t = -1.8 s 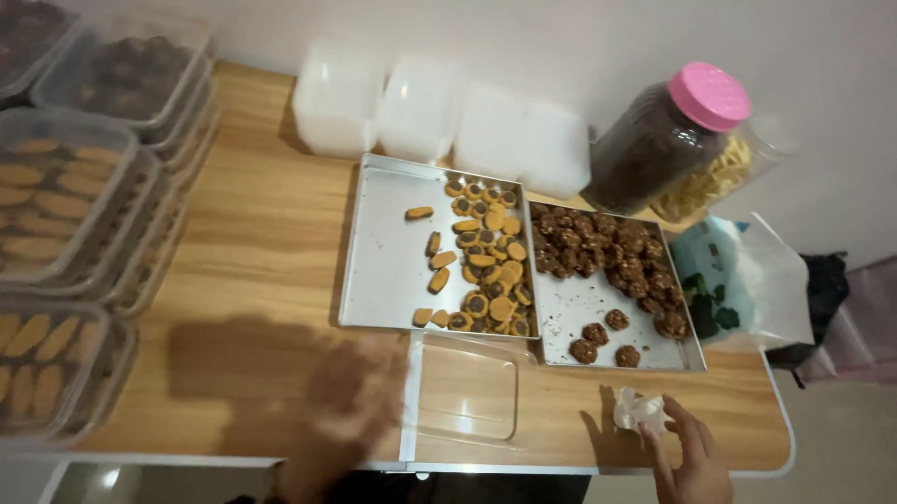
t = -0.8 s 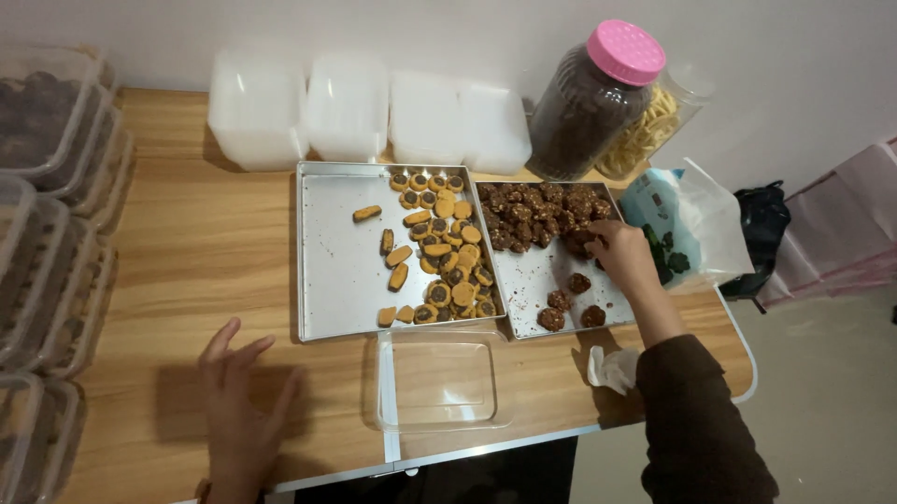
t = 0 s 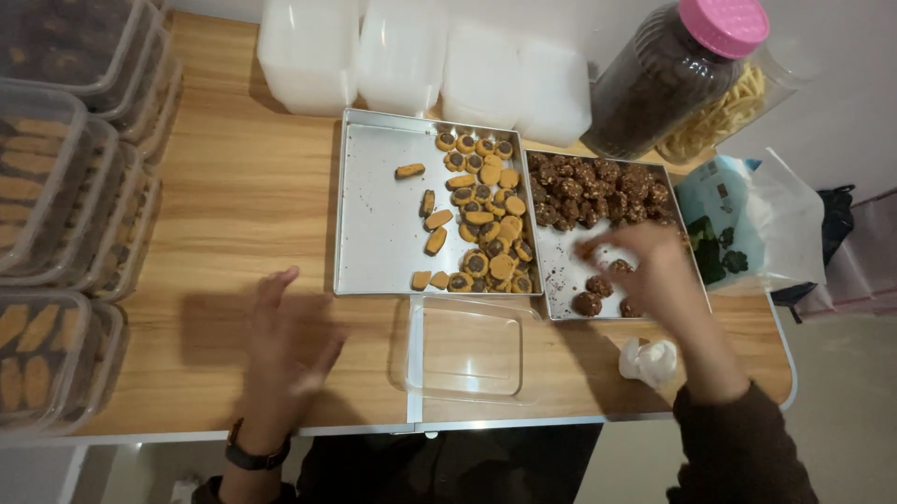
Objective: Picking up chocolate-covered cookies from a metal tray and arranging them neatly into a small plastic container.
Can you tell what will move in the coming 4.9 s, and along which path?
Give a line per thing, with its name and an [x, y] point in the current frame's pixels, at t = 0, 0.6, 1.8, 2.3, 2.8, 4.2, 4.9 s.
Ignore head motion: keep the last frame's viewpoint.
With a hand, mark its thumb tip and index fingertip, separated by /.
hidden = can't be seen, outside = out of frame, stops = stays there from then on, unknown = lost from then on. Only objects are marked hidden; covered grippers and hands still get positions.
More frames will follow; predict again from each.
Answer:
chocolate nut cookie: [584, 251] [506, 337] [506, 326] [518, 325] stops
left hand: [345, 331]/[302, 280] [417, 394]/[417, 377] [410, 385]/[418, 376] [407, 388]/[431, 344] [411, 389]/[430, 344] [412, 386]/[424, 364] [409, 382]/[423, 368]
right hand: [582, 263]/[580, 246] [513, 335]/[511, 330] [519, 327]/[505, 317] [568, 276]/[565, 267] [634, 252]/[652, 227] [496, 330]/[480, 317] [494, 329]/[486, 319]

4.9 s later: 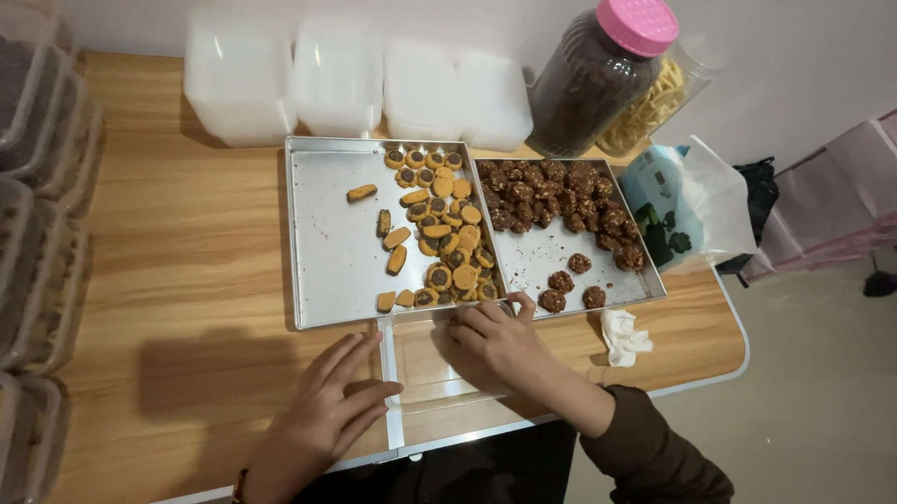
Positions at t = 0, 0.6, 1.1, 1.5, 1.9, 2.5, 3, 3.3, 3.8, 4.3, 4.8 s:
chocolate nut cookie: hidden [622, 218] [615, 217] [539, 286] [440, 377] [434, 377] [434, 349] [434, 337] stops
right hand: [466, 338]/[457, 329] [617, 225]/[625, 211] [608, 225]/[623, 211] [496, 362]/[481, 328] [450, 392]/[425, 361] [433, 396]/[423, 365] [430, 369]/[426, 343] [422, 342]/[421, 331] [424, 348]/[421, 328] [439, 353]/[424, 322] [610, 193]/[601, 174]

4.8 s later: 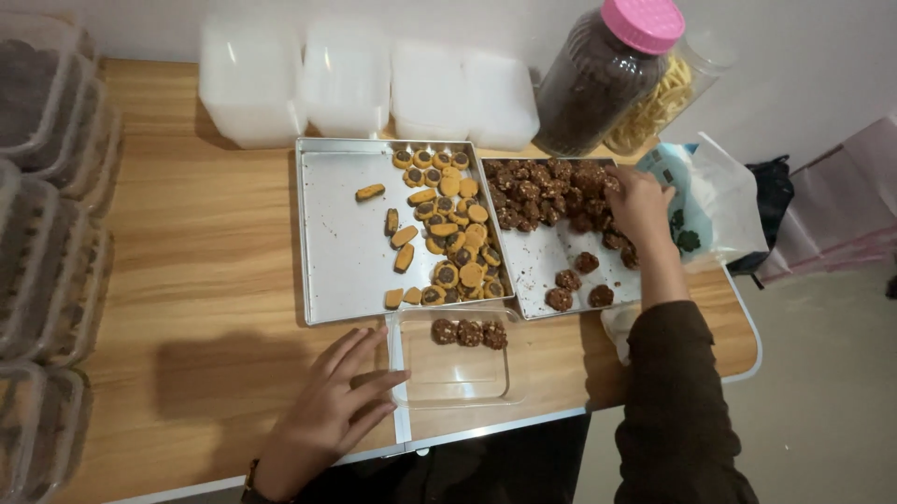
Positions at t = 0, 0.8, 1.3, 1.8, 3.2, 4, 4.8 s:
chocolate nut cookie: hidden [543, 247] [462, 380] [454, 389] [412, 338] [419, 334] [419, 334]
chocolate nut cookie: hidden hidden hidden hidden hidden [547, 190] [478, 378]
right hand: [614, 190]/[605, 171] [556, 256]/[544, 243] [472, 380]/[453, 373] [460, 399]/[441, 386] [414, 360]/[403, 342] [555, 203]/[547, 178] [480, 383]/[459, 363]

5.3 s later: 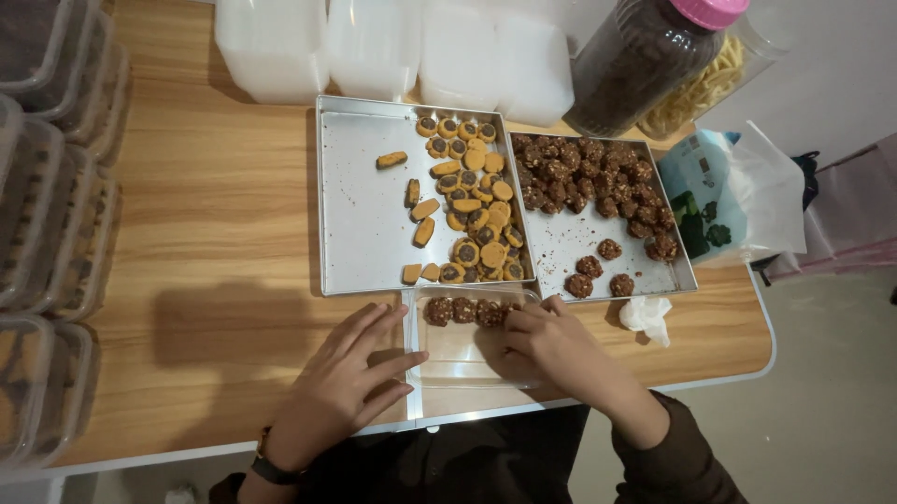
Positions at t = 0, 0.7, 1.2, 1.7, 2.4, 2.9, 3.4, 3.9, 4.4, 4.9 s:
chocolate nut cookie: [579, 284] [579, 284] [579, 284] [577, 283] [575, 282] [570, 269] [480, 365] [462, 368] [485, 354] [479, 365]
right hand: [518, 348]/[504, 346] [526, 352]/[505, 339] [520, 349]/[507, 341] [554, 319]/[545, 325] [560, 285]/[588, 272] [561, 287]/[567, 260] [479, 384]/[464, 359] [466, 383]/[448, 365] [489, 369]/[471, 347] [479, 378]/[468, 357]

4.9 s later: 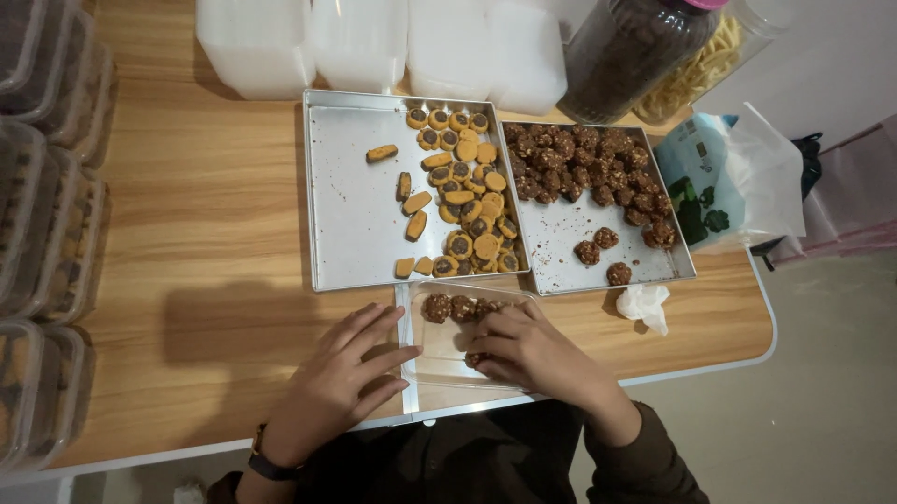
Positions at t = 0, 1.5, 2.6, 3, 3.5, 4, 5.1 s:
crumpled white tissue: [643, 305] [631, 298] [615, 316] stops
chocolate nut cookie: [586, 252] [586, 252] [585, 255] [531, 293] [445, 354] [449, 342] [451, 339]
right hand: [476, 369]/[465, 349] [642, 314]/[633, 312] [587, 266]/[582, 247] [476, 362]/[467, 342] [452, 375]/[439, 336] [451, 353]/[444, 323] [449, 353]/[443, 335]

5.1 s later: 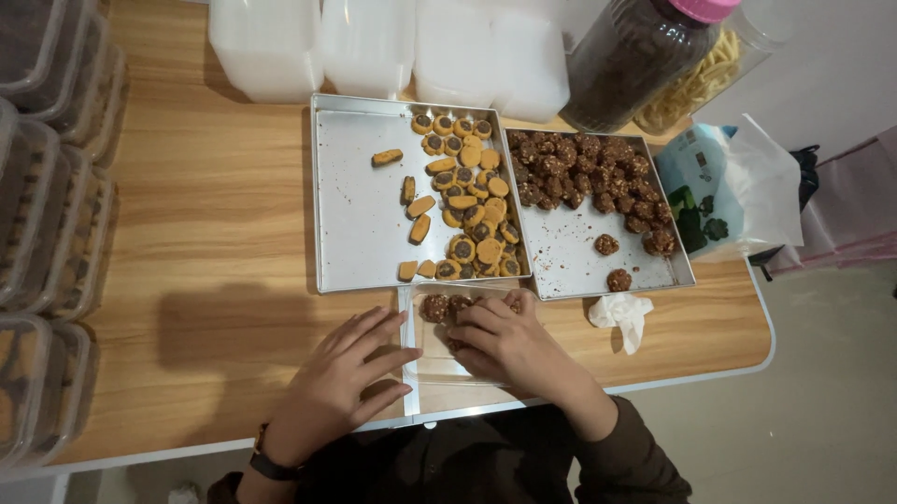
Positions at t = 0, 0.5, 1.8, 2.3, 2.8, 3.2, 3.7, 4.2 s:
chocolate nut cookie: hidden hidden [597, 185] [435, 346] [428, 347] [428, 341] [435, 337] [435, 337]
right hand: [454, 352]/[448, 333] [622, 189]/[618, 185] [575, 195]/[587, 175] [437, 357]/[430, 340] [425, 360]/[421, 341] [430, 363]/[423, 339] [664, 186]/[666, 184] [659, 224]/[661, 203]

